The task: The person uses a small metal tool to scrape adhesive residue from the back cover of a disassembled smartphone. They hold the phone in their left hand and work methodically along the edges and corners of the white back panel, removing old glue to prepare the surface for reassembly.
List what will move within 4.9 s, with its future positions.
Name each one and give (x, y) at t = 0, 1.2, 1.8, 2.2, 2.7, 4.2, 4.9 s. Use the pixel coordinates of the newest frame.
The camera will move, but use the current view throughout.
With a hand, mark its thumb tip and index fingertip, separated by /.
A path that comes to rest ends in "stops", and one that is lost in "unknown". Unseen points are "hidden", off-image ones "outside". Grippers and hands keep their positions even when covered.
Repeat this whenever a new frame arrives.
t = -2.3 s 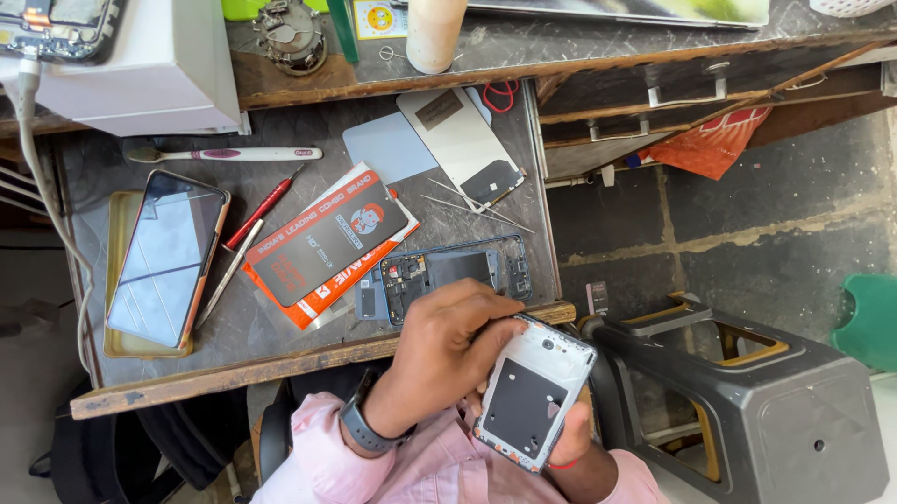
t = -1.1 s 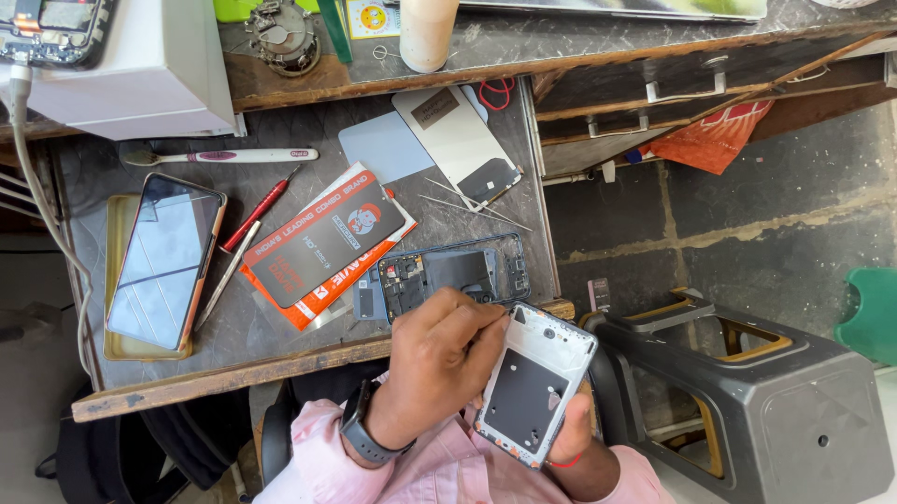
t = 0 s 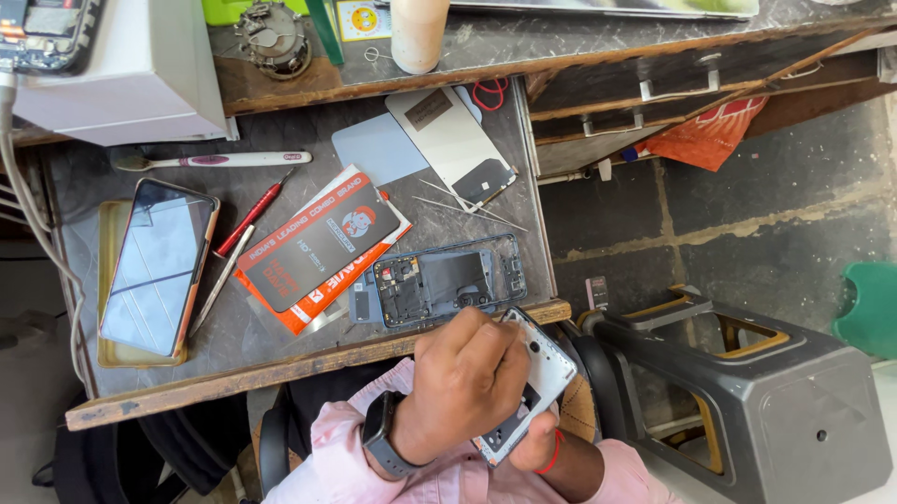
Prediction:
white phone frame with black panel: (530, 384) (524, 387) (522, 390) (516, 389) stops
left hand: (523, 350)/(518, 347) (569, 404)/(551, 398) (514, 338)/(508, 336) (501, 323)/(493, 325) (495, 324)/(488, 329) (480, 327)/(485, 309) (477, 328)/(488, 307)
right hand: (549, 423)/(495, 351) (540, 383)/(520, 379) (585, 385)/(505, 342) (577, 395)/(491, 352) (571, 402)/(490, 349) (584, 389)/(476, 363) (577, 390)/(480, 359)

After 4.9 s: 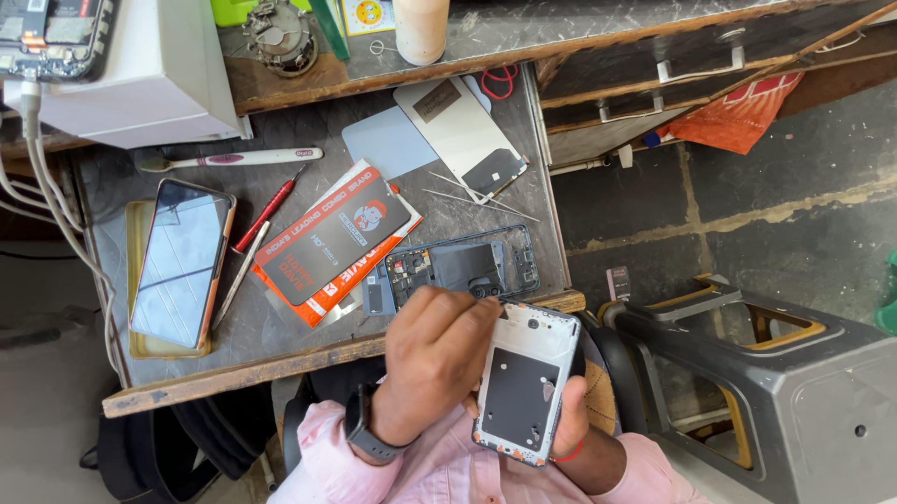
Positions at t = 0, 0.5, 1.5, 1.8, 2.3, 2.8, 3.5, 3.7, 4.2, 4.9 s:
white phone frame with black panel: (526, 382) (521, 381) (551, 476) (529, 430) (528, 399) (544, 346) (563, 334) (564, 339) (559, 353) (556, 362)
left hand: (485, 318)/(495, 296) (484, 320)/(490, 296) (414, 299)/(409, 298) (416, 304)/(410, 296) (454, 328)/(458, 314) (448, 297)/(454, 322) (468, 303)/(460, 282) (484, 304)/(479, 296) (486, 295)/(477, 292) (484, 296)/(475, 296)
right hand: (591, 381)/(493, 350) (586, 387)/(484, 361) (606, 452)/(486, 446) (550, 375)/(470, 402) (597, 374)/(478, 353) (596, 308)/(500, 305) (543, 358)/(508, 309) (536, 362)/(506, 315) (525, 375)/(494, 344) (534, 382)/(571, 317)

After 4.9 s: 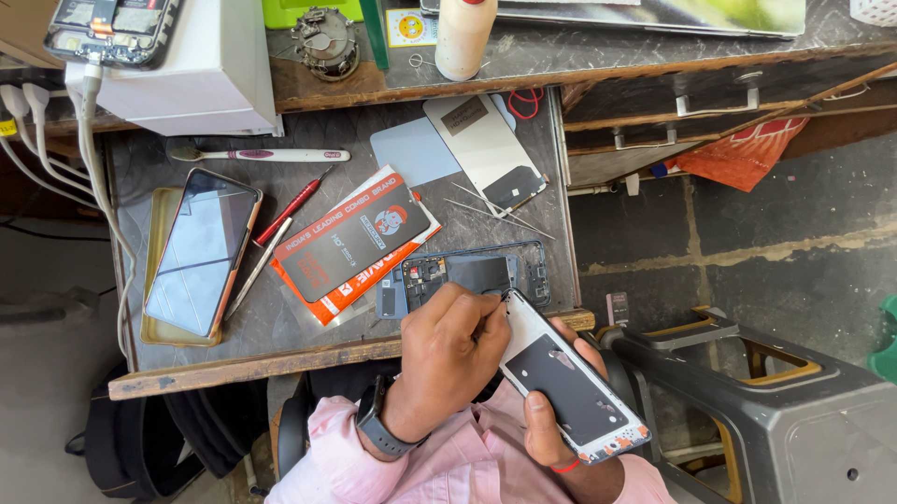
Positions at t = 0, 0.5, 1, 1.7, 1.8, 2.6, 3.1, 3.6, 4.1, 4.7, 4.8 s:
white phone frame with black panel: (563, 378) (556, 374) (548, 372) (555, 368) (550, 367) (551, 364) (547, 369) (546, 366) (534, 359) (532, 350) (550, 350)
left hand: (502, 307)/(493, 306) (511, 312)/(505, 307) (555, 368)/(558, 351) (484, 303)/(479, 304) (483, 303)/(478, 304) (498, 316)/(493, 316) (496, 306)/(490, 305) (528, 341)/(529, 320) (568, 381)/(575, 354) (579, 398)/(597, 375) (524, 361)/(547, 336)
right hand: (540, 397)/(581, 335) (534, 394)/(568, 335) (518, 376)/(527, 322) (530, 386)/(549, 326) (525, 387)/(551, 329) (530, 388)/(557, 327) (525, 392)/(542, 333) (515, 393)/(487, 383) (512, 389)/(496, 358) (531, 369)/(539, 309) (542, 371)/(551, 306)

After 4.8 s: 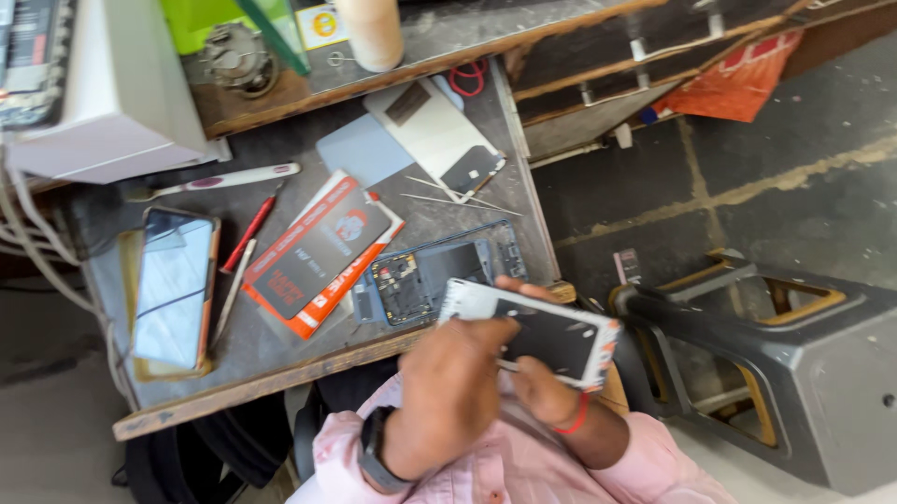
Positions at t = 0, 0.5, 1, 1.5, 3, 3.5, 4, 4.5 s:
white phone frame with black panel: (527, 333) (590, 327) (573, 354) (560, 371) (539, 384) (541, 384) (544, 370) (544, 367)
left hand: (492, 352)/(507, 325) (462, 328)/(446, 328) (461, 326)/(468, 306) (460, 325)/(473, 314) (485, 314)/(474, 312) (476, 309)/(469, 307) (514, 344)/(507, 338) (528, 348)/(519, 350)
right hand: (521, 356)/(524, 287) (628, 346)/(584, 271) (583, 386)/(583, 307) (544, 404)/(584, 333) (508, 415)/(565, 367) (514, 409)/(571, 366) (522, 399)/(577, 353) (530, 388)/(574, 348)

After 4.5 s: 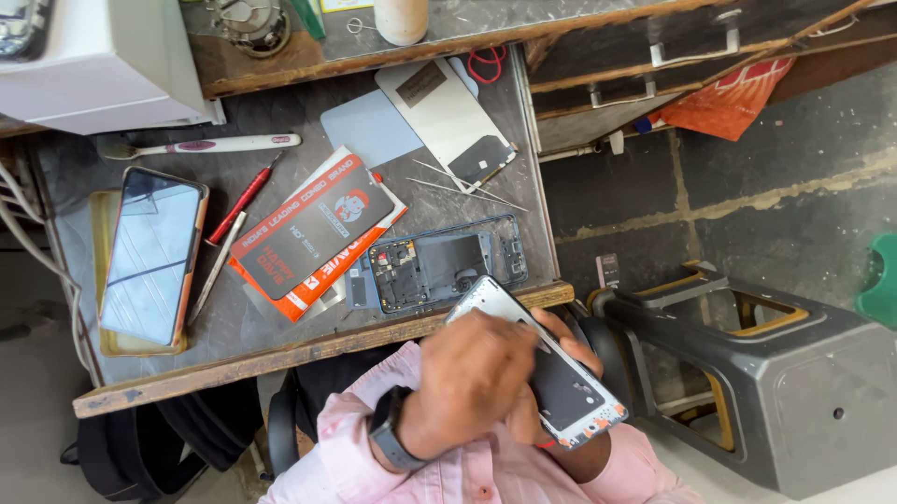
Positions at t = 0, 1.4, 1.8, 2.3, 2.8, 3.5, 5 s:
white phone frame with black panel: (540, 363) (524, 345) (546, 345) (548, 359) (546, 365) (537, 355) (528, 345)
left hand: (532, 344)/(524, 345) (567, 394)/(580, 377) (455, 303)/(449, 276) (458, 300)/(453, 293) (468, 305)/(461, 303) (485, 329)/(481, 321) (552, 367)/(559, 339)
right hand: (524, 383)/(572, 345) (528, 388)/(562, 320) (542, 366)/(571, 302) (533, 378)/(580, 317) (530, 383)/(571, 331) (521, 373)/(572, 324) (532, 385)/(563, 335)

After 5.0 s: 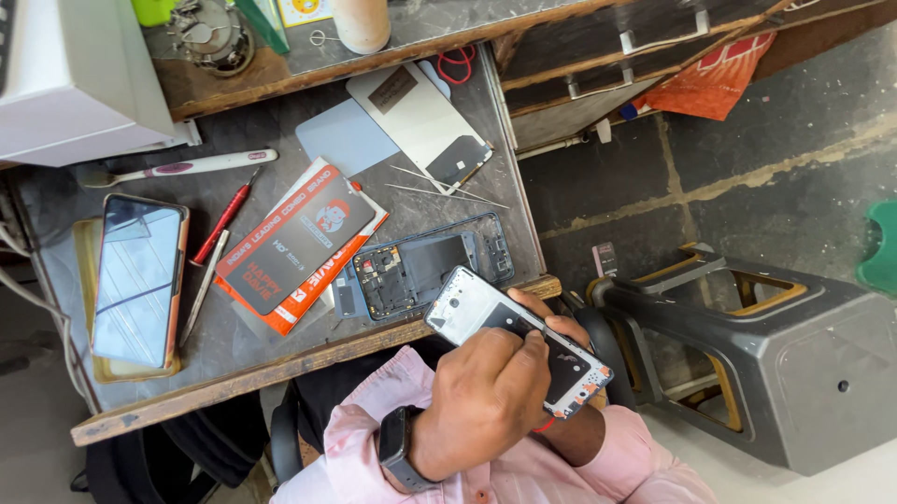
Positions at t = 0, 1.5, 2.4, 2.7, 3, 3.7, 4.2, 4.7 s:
white phone frame with black panel: (519, 342) (546, 333) (543, 354) (543, 355) (542, 355) (533, 359) (538, 354) (535, 348)
left hand: (540, 361)/(544, 334) (448, 307)/(443, 299) (439, 313)/(437, 305) (439, 318)/(436, 305) (442, 315)/(437, 313) (441, 343)/(451, 317) (428, 333)/(438, 307) (447, 338)/(454, 311)
right hand: (525, 381)/(553, 329) (546, 351)/(560, 276) (532, 374)/(555, 312) (536, 374)/(559, 310) (536, 375)/(555, 309) (529, 372)/(539, 307) (536, 368)/(547, 305) (530, 362)/(540, 299)

